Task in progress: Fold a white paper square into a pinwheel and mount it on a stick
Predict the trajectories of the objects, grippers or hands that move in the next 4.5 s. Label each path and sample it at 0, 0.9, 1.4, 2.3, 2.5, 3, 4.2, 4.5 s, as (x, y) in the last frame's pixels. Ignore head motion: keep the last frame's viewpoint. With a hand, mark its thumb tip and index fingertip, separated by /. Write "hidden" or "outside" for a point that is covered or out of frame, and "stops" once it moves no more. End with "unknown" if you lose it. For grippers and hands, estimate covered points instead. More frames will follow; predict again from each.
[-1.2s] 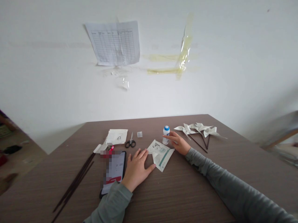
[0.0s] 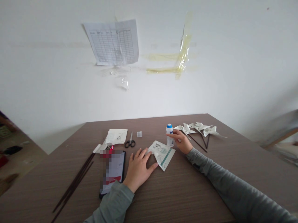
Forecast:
white glue bottle with blue top: (170, 135) (168, 138) (163, 141) (161, 142) (161, 142) (163, 141) (169, 132) (168, 132)
right hand: (172, 138)/(164, 135) (161, 142)/(166, 143) (155, 145)/(163, 146) (155, 147)/(163, 148) (155, 147)/(163, 148) (156, 145)/(162, 147) (172, 137)/(164, 130) (169, 138)/(161, 132)

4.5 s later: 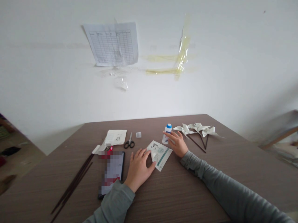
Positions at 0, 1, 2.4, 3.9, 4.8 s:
white glue bottle with blue top: (167, 134) (166, 135) (144, 130) stops
white paper square with green print: (159, 154) (157, 153) (152, 154) stops
left hand: (150, 162)/(151, 152) (150, 160)/(150, 153) (143, 161)/(144, 153) (148, 161)/(147, 155) (148, 162)/(148, 153)
right hand: (168, 139)/(161, 134) (163, 139)/(169, 133) (145, 136)/(142, 129) (159, 165)/(155, 159) (158, 158)/(156, 163)

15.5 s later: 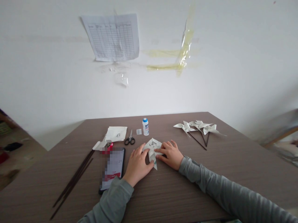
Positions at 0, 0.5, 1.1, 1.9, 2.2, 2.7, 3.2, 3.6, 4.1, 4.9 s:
right hand: (155, 156)/(152, 151) (155, 158)/(152, 152) (156, 156)/(152, 151) (159, 150)/(154, 150) (156, 154)/(154, 153) (157, 156)/(154, 153) (158, 153)/(154, 153) (158, 151)/(156, 156) (160, 151)/(156, 151) (165, 153)/(157, 149)

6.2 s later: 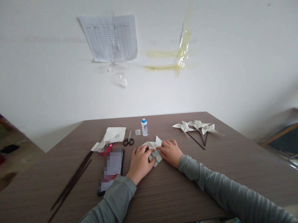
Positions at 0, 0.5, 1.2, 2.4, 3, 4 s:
white glue bottle with blue top: (144, 127) (144, 127) (144, 127) (144, 128) (161, 129) (168, 134)
left hand: (153, 157)/(155, 151) (153, 158)/(155, 149) (147, 156)/(148, 145) (141, 157)/(143, 149) (144, 155)/(145, 149) (151, 158)/(151, 150)
right hand: (159, 151)/(155, 150) (161, 150)/(155, 149) (162, 141)/(157, 140) (148, 131)/(139, 130) (165, 132)/(156, 131) (166, 135)/(163, 126)

